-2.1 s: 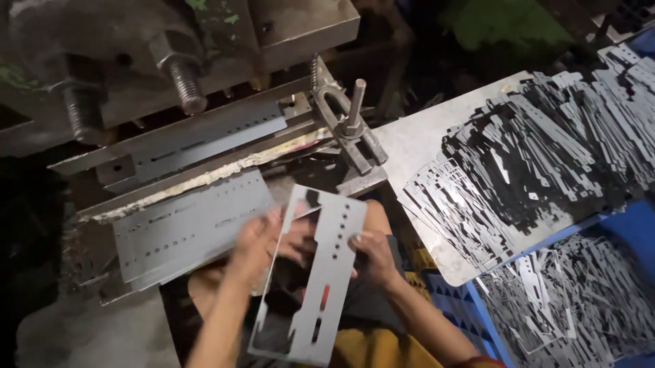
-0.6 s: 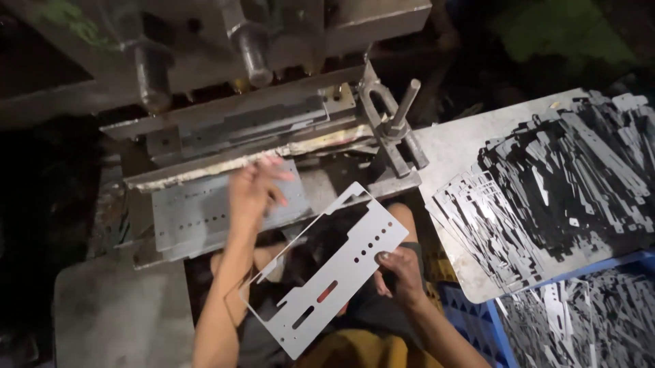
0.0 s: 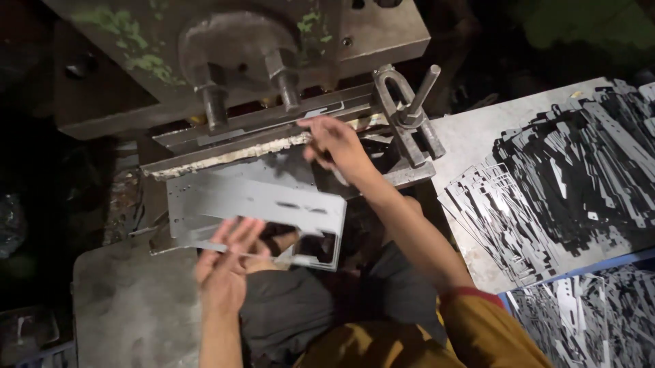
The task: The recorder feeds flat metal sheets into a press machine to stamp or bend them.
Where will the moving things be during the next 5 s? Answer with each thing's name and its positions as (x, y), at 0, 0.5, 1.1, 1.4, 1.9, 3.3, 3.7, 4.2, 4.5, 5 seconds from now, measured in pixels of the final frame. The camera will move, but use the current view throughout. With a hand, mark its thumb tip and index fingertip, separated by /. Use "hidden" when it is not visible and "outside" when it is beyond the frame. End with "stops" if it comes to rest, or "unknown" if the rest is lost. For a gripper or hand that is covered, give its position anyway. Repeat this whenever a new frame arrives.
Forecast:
gray perforated metal sheet: (281, 119) (428, 222) (497, 220) hidden hidden hidden hidden hidden hidden hidden
gray perforated metal sheet: (268, 222) (271, 113) (269, 116) (281, 122) (508, 221) hidden hidden hidden hidden hidden
gray perforated metal sheet: (210, 191) (210, 191) (235, 204) (220, 230) (276, 117) (386, 256) (386, 247) (375, 246) (374, 265) (334, 251)
gray perforated metal sheet: hidden hidden hidden (259, 194) (259, 194) (284, 110) (252, 218) (277, 139) (287, 110) (287, 110)
left hand: (240, 244)/(240, 218) (255, 131)/(265, 131) (218, 230)/(234, 204) (193, 261)/(190, 264) (262, 137)/(282, 141) (266, 152)/(268, 151) (242, 248)/(245, 239) (269, 155)/(281, 156) (305, 148)/(319, 154) (293, 255)/(305, 229)
right hand: (313, 129)/(302, 134) (495, 241)/(499, 246) (397, 231)/(392, 229) (315, 131)/(306, 139) (554, 265)/(531, 266) (446, 270)/(436, 281) (444, 256)/(438, 267) (429, 256)/(422, 266) (436, 267)/(425, 272) (365, 194)/(361, 198)

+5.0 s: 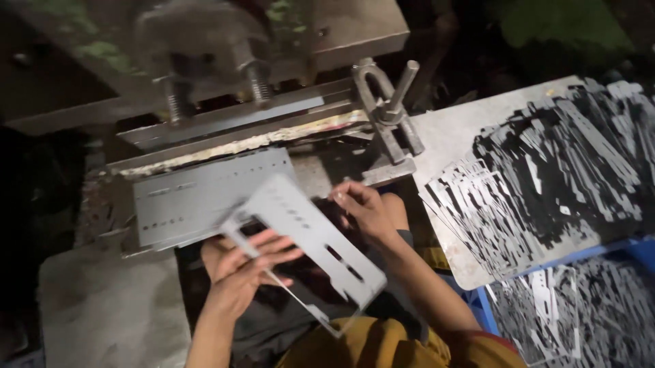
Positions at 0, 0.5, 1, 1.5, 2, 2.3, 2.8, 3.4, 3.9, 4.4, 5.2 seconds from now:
gray perforated metal sheet: (303, 256) (216, 199) (240, 124) (240, 124) (244, 126) (373, 234) (477, 214) hidden hidden hidden hidden
gray perforated metal sheet: (251, 116) (243, 143) (336, 277) (315, 271) (206, 230) (243, 134) (250, 133) (239, 286) (243, 169) (234, 121) (247, 123)
left hand: (264, 261)/(276, 234) (181, 212)/(176, 191) (248, 157)/(267, 168) (278, 272)/(290, 242) (187, 266)/(178, 237) (225, 147)/(234, 135) (227, 186)/(238, 191) (199, 282)/(220, 269) (214, 178)/(228, 165) (225, 143)/(236, 137) (224, 244)/(221, 201)
right hand: (337, 195)/(332, 200) (291, 143)/(277, 159) (398, 253)/(390, 268) (352, 215)/(350, 221) (289, 121)/(275, 127) (448, 234)/(444, 242) (511, 260)/(500, 262) (494, 244)/(482, 243) (498, 250)/(485, 248) (493, 247)/(481, 247) (491, 259)/(478, 258)

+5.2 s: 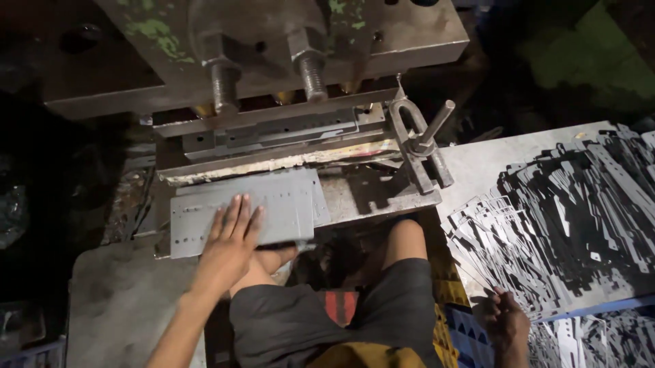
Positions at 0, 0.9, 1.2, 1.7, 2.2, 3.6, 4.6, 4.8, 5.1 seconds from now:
gray perforated metal sheet: (287, 130) (287, 130) (287, 130) (287, 130) (287, 130) (334, 145) (489, 251) hidden hidden
gray perforated metal sheet: (243, 215) (235, 225) (245, 217) (246, 210) (246, 212) (242, 178) (282, 138) (282, 138) (286, 134)
gray perforated metal sheet: hidden hidden hidden hidden hidden (245, 226) (246, 220) (242, 240) (225, 237)
left hand: (250, 244)/(253, 203) (245, 249)/(263, 208) (278, 241)/(259, 191) (257, 242)/(255, 196) (251, 245)/(252, 201) (234, 196)/(238, 197) (252, 247)/(267, 251) (242, 262)/(256, 266) (228, 264)/(243, 264)
right hand: (513, 291)/(498, 288) (367, 269)/(360, 270) (317, 291)/(314, 294) (333, 277)/(328, 282) (320, 224)/(313, 232) (370, 182)/(360, 196) (435, 253)/(423, 253) (399, 253)/(390, 250) (324, 151)/(308, 156)

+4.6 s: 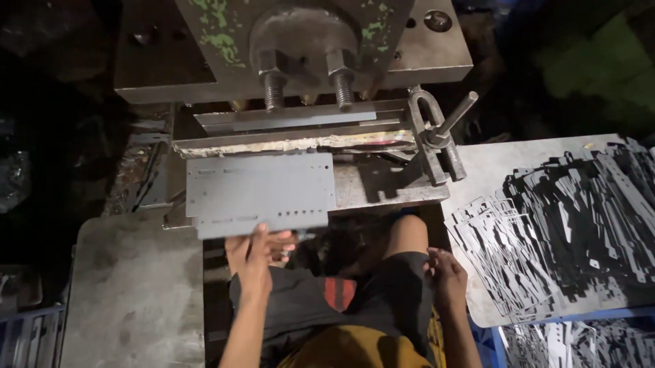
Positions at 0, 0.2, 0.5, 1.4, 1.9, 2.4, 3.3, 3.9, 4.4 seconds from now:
gray perforated metal sheet: (304, 121) (304, 121) (309, 119) (382, 254) (278, 225) (297, 127) (314, 117) (463, 254) (505, 252)
gray perforated metal sheet: (262, 199) (256, 218) (242, 212) (301, 115) (301, 115) (346, 209) (284, 208) (306, 113) (313, 119)
gray perforated metal sheet: hidden (265, 170) (265, 170) (265, 170) (265, 170) (265, 170) (265, 170) (265, 170) (281, 186)
left hand: (264, 227)/(278, 233) (252, 241)/(265, 246) (241, 240)/(255, 242) (349, 231)/(371, 225) (262, 253)/(265, 222) (273, 140)/(292, 132) (254, 231)/(259, 205) (291, 123)/(306, 131) (274, 225)/(286, 191)
right hand: (441, 253)/(429, 252) (407, 249)/(398, 246) (346, 138)/(329, 142) (410, 214)/(398, 214) (368, 183)/(357, 181) (399, 205)/(387, 234) (359, 120)/(343, 126) (526, 288)/(507, 306) (481, 286)/(466, 283)

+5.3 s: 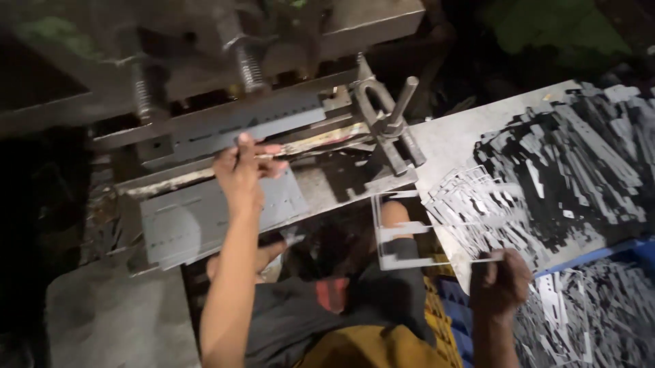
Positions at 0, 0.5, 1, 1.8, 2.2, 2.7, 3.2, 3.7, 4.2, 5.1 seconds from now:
gray perforated metal sheet: (445, 227) (484, 225) hidden hidden hidden hidden hidden hidden hidden hidden
gray perforated metal sheet: (249, 121) (251, 125) (251, 125) (251, 125) (251, 125) (288, 204) (318, 237) (337, 250) (334, 253) (250, 248)
gray perforated metal sheet: (217, 218) (224, 224) (227, 211) (220, 209) (118, 205) (232, 171) (247, 176) (238, 129) (249, 125) (255, 128)
left hand: (243, 133)/(265, 141) (235, 237)/(233, 220) (252, 240)/(229, 188) (204, 237)/(218, 212) (146, 255)/(151, 251) (215, 212)/(212, 192) (243, 219)/(236, 204) (232, 149)/(229, 144) (244, 140)/(244, 135) (223, 273)/(228, 244)
right hand: (517, 256)/(497, 264) (450, 256)/(445, 252) (320, 266)/(317, 268) (326, 256)/(323, 258) (313, 226)/(308, 227) (343, 220)/(329, 236) (374, 244)/(372, 274) (394, 253)/(388, 279) (390, 255)/(384, 281) (334, 188)/(327, 190)

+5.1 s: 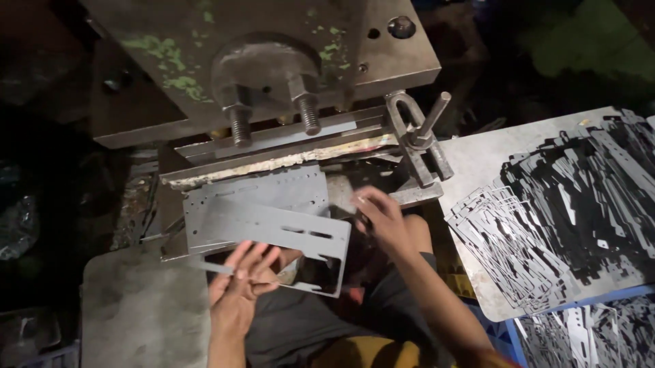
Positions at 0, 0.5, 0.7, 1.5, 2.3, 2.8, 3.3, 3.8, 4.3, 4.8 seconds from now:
gray perforated metal sheet: (271, 248) (279, 147) (283, 135) (289, 130) (507, 247) hidden hidden hidden hidden hidden
gray perforated metal sheet: (287, 133) (324, 214) (343, 279) (252, 218) (291, 131) (291, 131) (410, 264) (510, 247) hidden hidden
gray perforated metal sheet: (254, 196) (254, 196) (254, 196) (254, 196) (259, 199) (178, 218) (289, 129) stops
gray perforated metal sheet: hidden hidden hidden hidden hidden (298, 195) (298, 195) (257, 208) (257, 201) (257, 207)
left hand: (244, 270)/(250, 242) (255, 182)/(262, 157) (276, 148)/(290, 156) (225, 247)/(226, 223) (303, 236)/(282, 191) (176, 251)/(175, 248) (279, 145)/(290, 155) (248, 243)/(258, 208) (260, 227)/(252, 194) (263, 228)/(267, 201)
right hand: (358, 197)/(351, 199) (370, 212)/(359, 232) (397, 264)/(384, 279) (331, 131)/(316, 140) (523, 297)/(506, 296) (349, 187)/(342, 181) (470, 262)/(462, 273) (461, 272)/(454, 265) (386, 255)/(379, 249) (394, 258)/(387, 254)

